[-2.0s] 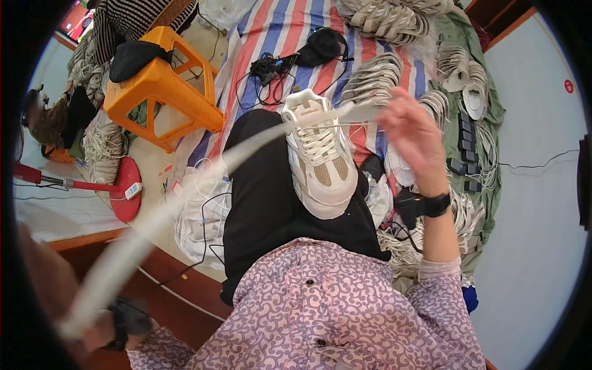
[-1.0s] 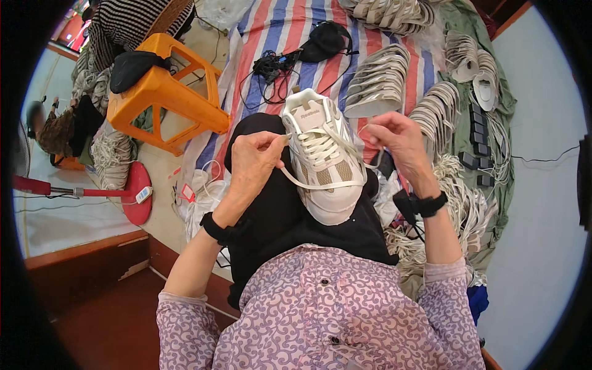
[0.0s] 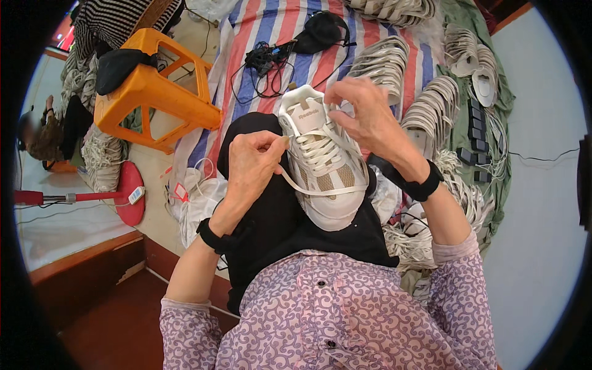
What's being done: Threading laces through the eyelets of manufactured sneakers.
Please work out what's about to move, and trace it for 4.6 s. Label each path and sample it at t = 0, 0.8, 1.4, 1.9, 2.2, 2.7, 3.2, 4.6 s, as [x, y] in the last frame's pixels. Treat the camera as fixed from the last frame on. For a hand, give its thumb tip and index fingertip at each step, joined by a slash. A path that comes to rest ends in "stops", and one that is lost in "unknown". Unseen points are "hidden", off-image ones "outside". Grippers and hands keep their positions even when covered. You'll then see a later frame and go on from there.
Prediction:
left hand: [284, 138]/[286, 147] [285, 138]/[281, 149] [245, 189]/[256, 193] [282, 144]/[280, 148] [294, 140]/[290, 132] [313, 117]/[319, 111] [321, 115]/[317, 109] [134, 166]/[135, 165]
right hand: [336, 112]/[329, 106] [305, 128]/[304, 127] [395, 58]/[399, 63] [450, 55]/[450, 58] [484, 38]/[484, 41] [345, 111]/[341, 108] [334, 122]/[334, 119] [337, 117]/[332, 113]

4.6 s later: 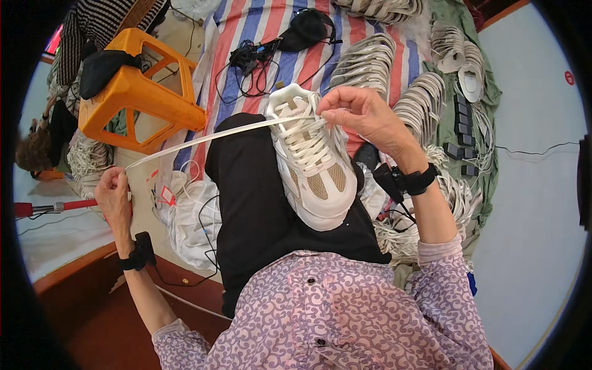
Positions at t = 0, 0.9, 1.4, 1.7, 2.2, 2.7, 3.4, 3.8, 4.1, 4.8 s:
white flat shoelace: [306, 142] [304, 139] [306, 141] [303, 153] [304, 147] [306, 141] [302, 153] [307, 144] [301, 164] [299, 157]
left hand: [120, 173]/[121, 172] [67, 132]/[69, 125] [81, 130]/[85, 121] [90, 129]/[93, 123] [98, 138]/[100, 132] [80, 133]/[87, 115] [82, 245]/[69, 188] [155, 178]/[180, 168] unknown
right hand: [326, 118]/[321, 114] [322, 90]/[310, 83] [320, 95]/[315, 92] [291, 138]/[292, 131] [296, 127]/[296, 122] [314, 86]/[308, 82] [404, 71]/[388, 62] [449, 111]/[441, 106] [374, 117]/[362, 103] [309, 118]/[306, 115]

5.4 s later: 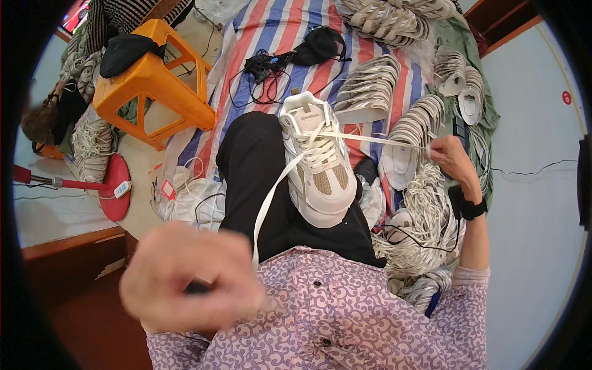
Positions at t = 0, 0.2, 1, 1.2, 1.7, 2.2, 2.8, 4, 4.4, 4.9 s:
white flat shoelace: [316, 144] [319, 144] [317, 148] [315, 147] [315, 147] [315, 148] [312, 156] [314, 143] stops
left hand: [248, 303]/[248, 303] [270, 134]/[270, 148] [287, 131]/[279, 140] [286, 130]/[277, 133] [288, 126]/[281, 131] [288, 127]/[282, 135] [285, 130]/[280, 136] [279, 129]/[273, 129] [288, 128]/[285, 130] [291, 123]/[296, 122]
right hand: [426, 152]/[434, 156] [434, 164]/[433, 167] [387, 132]/[384, 132] [356, 122]/[352, 121] [338, 116]/[334, 114] [326, 115]/[324, 112] [303, 130]/[300, 130] [380, 73]/[373, 74] [402, 67]/[392, 65] [386, 74]/[378, 70]

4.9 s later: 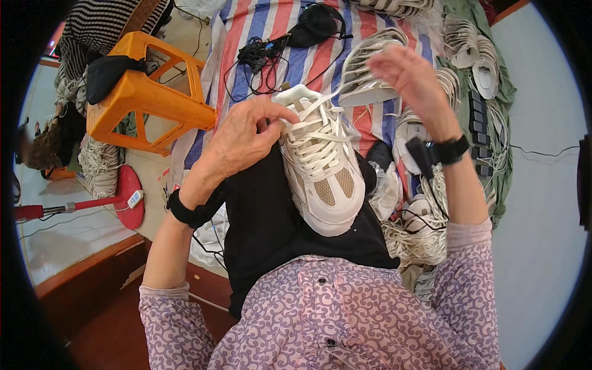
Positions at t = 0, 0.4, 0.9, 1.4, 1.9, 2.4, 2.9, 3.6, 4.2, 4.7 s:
white and beige sneaker upper: [324, 171] [325, 170] [325, 170] [324, 171] [322, 170] [322, 170] [322, 170] [322, 170] [329, 170] [311, 159]
white flat shoelace: [314, 145] [316, 145] [315, 147] [311, 151] [308, 146] [311, 140] [311, 138] [306, 128] [314, 134] [277, 115]
left hand: [284, 126]/[290, 122] [305, 106]/[309, 102] [303, 112]/[304, 106] [311, 112]/[307, 110] [254, 97]/[253, 96] [153, 148]/[155, 147] [149, 188]/[150, 186] [162, 181]/[162, 182] [295, 102]/[293, 98] [275, 82]/[287, 85]
right hand: [391, 54]/[382, 49] [336, 111]/[335, 108] [328, 111]/[329, 112] [322, 133]/[329, 125] [321, 132]/[323, 126] [325, 110]/[324, 110] [321, 114]/[317, 110] [358, 153]/[354, 148] [358, 173]/[358, 154] [359, 179]/[360, 157]

